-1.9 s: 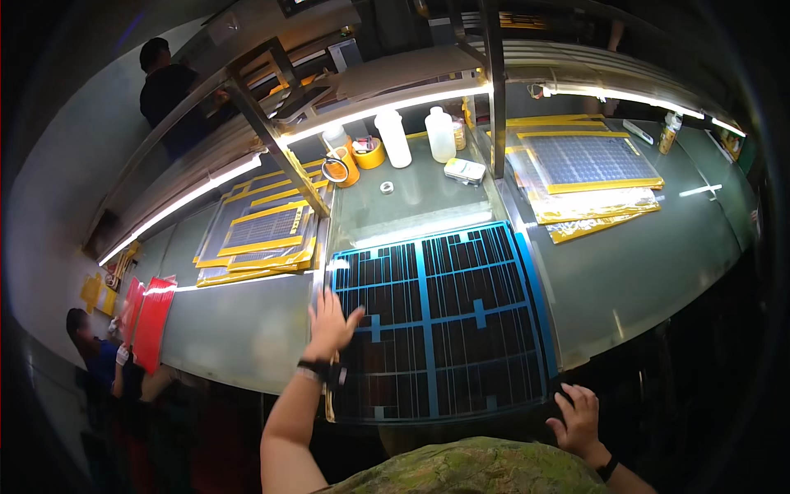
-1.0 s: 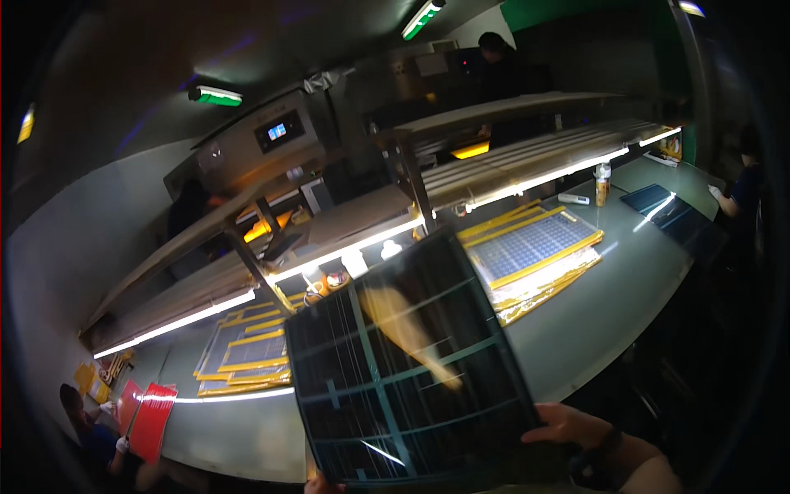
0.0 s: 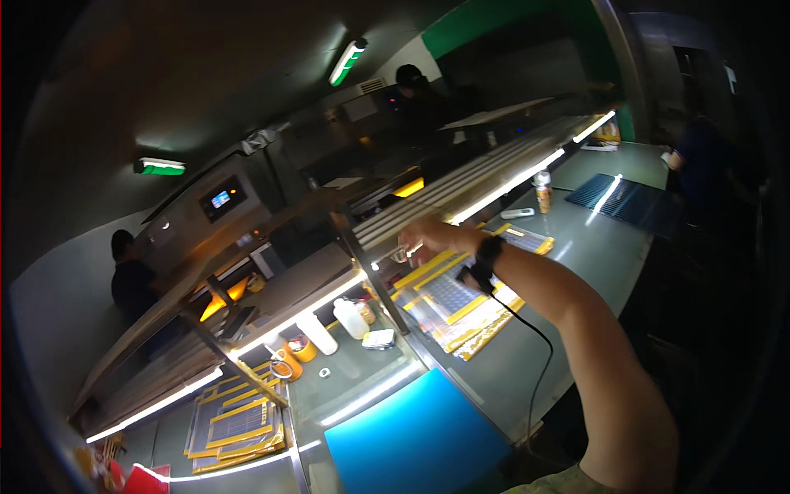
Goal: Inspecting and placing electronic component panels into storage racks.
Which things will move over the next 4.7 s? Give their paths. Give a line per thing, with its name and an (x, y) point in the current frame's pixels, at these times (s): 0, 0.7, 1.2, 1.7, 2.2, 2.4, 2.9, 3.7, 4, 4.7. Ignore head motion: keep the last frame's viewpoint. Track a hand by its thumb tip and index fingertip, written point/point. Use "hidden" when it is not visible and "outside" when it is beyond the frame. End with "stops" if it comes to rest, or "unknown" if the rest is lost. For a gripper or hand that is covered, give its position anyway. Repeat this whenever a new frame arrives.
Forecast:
right hand: (403, 239)/(399, 243) (557, 403)/(559, 402) outside outside outside outside (548, 469)/(538, 474) (549, 460)/(537, 464) stops

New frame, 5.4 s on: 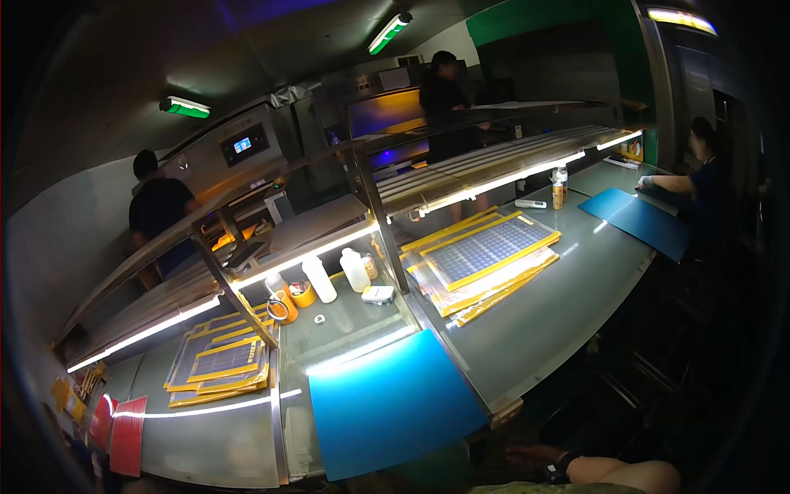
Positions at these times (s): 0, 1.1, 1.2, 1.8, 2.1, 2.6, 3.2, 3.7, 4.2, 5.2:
blue panel: hidden hidden hidden hidden (426, 179) (438, 191) (526, 349) (526, 346) (523, 346) (520, 336)
clear circuit film with three black blocks and fine outlines: hidden hidden hidden hidden (425, 177) (437, 189) (523, 344) (527, 341) (523, 343) (509, 326)
right hand: (521, 450)/(507, 452) (519, 449)/(507, 451) (519, 448)/(507, 451) (519, 242)/(508, 254) (446, 193)/(441, 211) (463, 193)/(462, 204) (574, 374)/(569, 376) (524, 431)/(538, 411) (532, 432)/(537, 414) (558, 324)/(558, 327)

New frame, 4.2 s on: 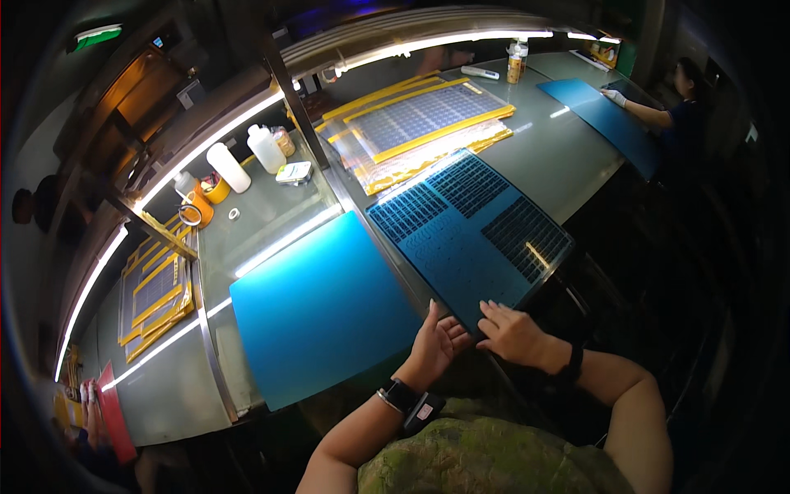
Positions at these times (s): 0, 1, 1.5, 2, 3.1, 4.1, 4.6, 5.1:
blue panel: (469, 237) (462, 222) stops
clear circuit film with three black blocks and fine outlines: (469, 233) (451, 213) (392, 163) (366, 268) (319, 309) stops
left hand: (432, 300)/(470, 313) (455, 306)/(443, 264) (421, 261)/(427, 256) (297, 308)/(302, 305) (237, 300)/(243, 306) (258, 300)/(241, 288) stops
right hand: (481, 345)/(486, 324) (515, 218)/(515, 221) (571, 193)/(561, 185) (488, 305)/(488, 294) (439, 330)/(443, 326) (429, 328)/(410, 289) (364, 246)/(356, 218) (396, 291)/(393, 252)

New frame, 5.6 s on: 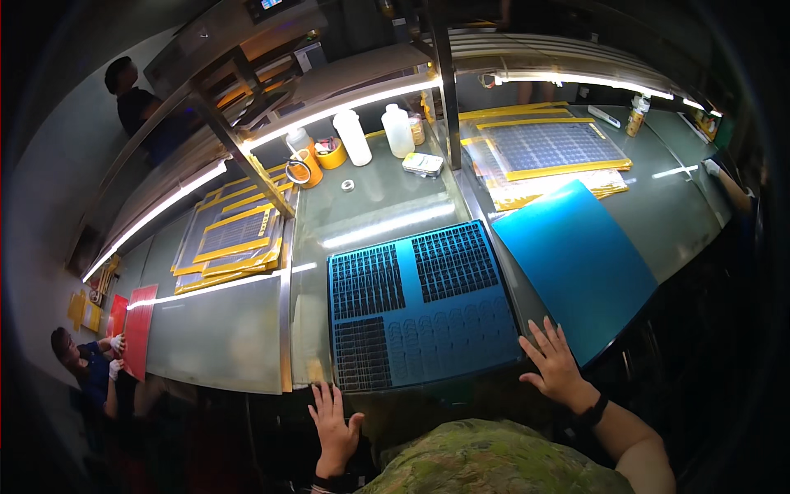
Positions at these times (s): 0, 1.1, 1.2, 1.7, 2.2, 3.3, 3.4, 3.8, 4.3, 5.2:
blue panel: (420, 309) (413, 304) (412, 313) (406, 307) (401, 313) stops
blue panel: (575, 266) (575, 266) (575, 266) (574, 264) (609, 194) (577, 275) (586, 271) (565, 271) (569, 263) (569, 263)
clear circuit film with three black blocks and black tabs: hidden hidden hidden hidden (601, 191) (602, 237) (608, 233) (598, 168) (547, 283) (401, 308)
left hand: (365, 412)/(336, 390) (408, 388)/(393, 339) (415, 392)/(401, 351) (409, 381)/(388, 349) (506, 268)/(564, 270) (541, 294)/(542, 294) (551, 290)/(552, 289) (537, 285)/(539, 285) (475, 285)/(474, 288) (312, 374)/(311, 370)
right hand: (521, 380)/(524, 341) (498, 210)/(495, 215) (539, 217)/(540, 212) (617, 309)/(609, 310) (659, 312)/(655, 296) (682, 249)/(674, 251) (693, 244)/(683, 247) (683, 268)/(678, 265) (611, 365)/(615, 353) (493, 375)/(505, 378)

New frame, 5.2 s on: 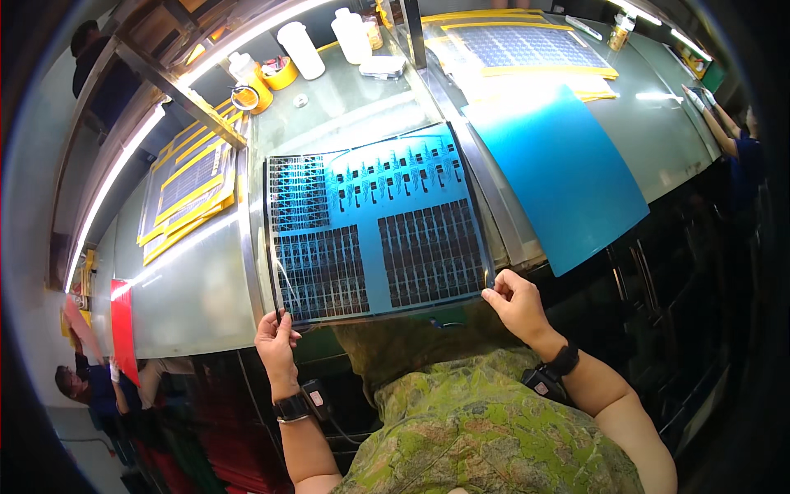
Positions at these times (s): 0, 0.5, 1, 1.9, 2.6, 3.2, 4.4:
left hand: (286, 315)/(284, 311) (288, 313)/(287, 308) (298, 316)/(293, 306) (300, 320)/(299, 303) (317, 292)/(302, 267) (316, 213)/(280, 186) (283, 319)/(300, 312)
right hand: (486, 292)/(500, 295) (489, 290)/(504, 293) (501, 281)/(511, 278) (494, 285)/(490, 240) (452, 159)/(448, 127) (449, 161)/(446, 129) (486, 291)/(480, 289)

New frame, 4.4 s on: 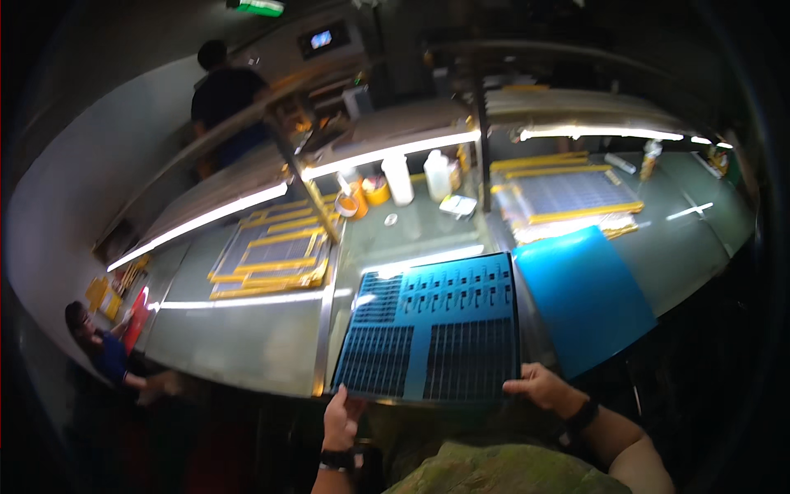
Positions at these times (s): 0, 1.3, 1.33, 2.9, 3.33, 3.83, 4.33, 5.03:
blue panel: (583, 296) (573, 297) (575, 298) outside (626, 489) (631, 483) (632, 476) hidden
left hand: (339, 385)/(354, 384) (407, 393)/(419, 360) (408, 394)/(418, 359) (430, 411)/(424, 403) (433, 405)/(427, 400) (467, 388)/(461, 387) (474, 378)/(468, 382) (427, 372)/(427, 382)
right hand: (509, 386)/(505, 385) (633, 286)/(646, 281) (632, 296)/(646, 292) outside outside outside outside outside

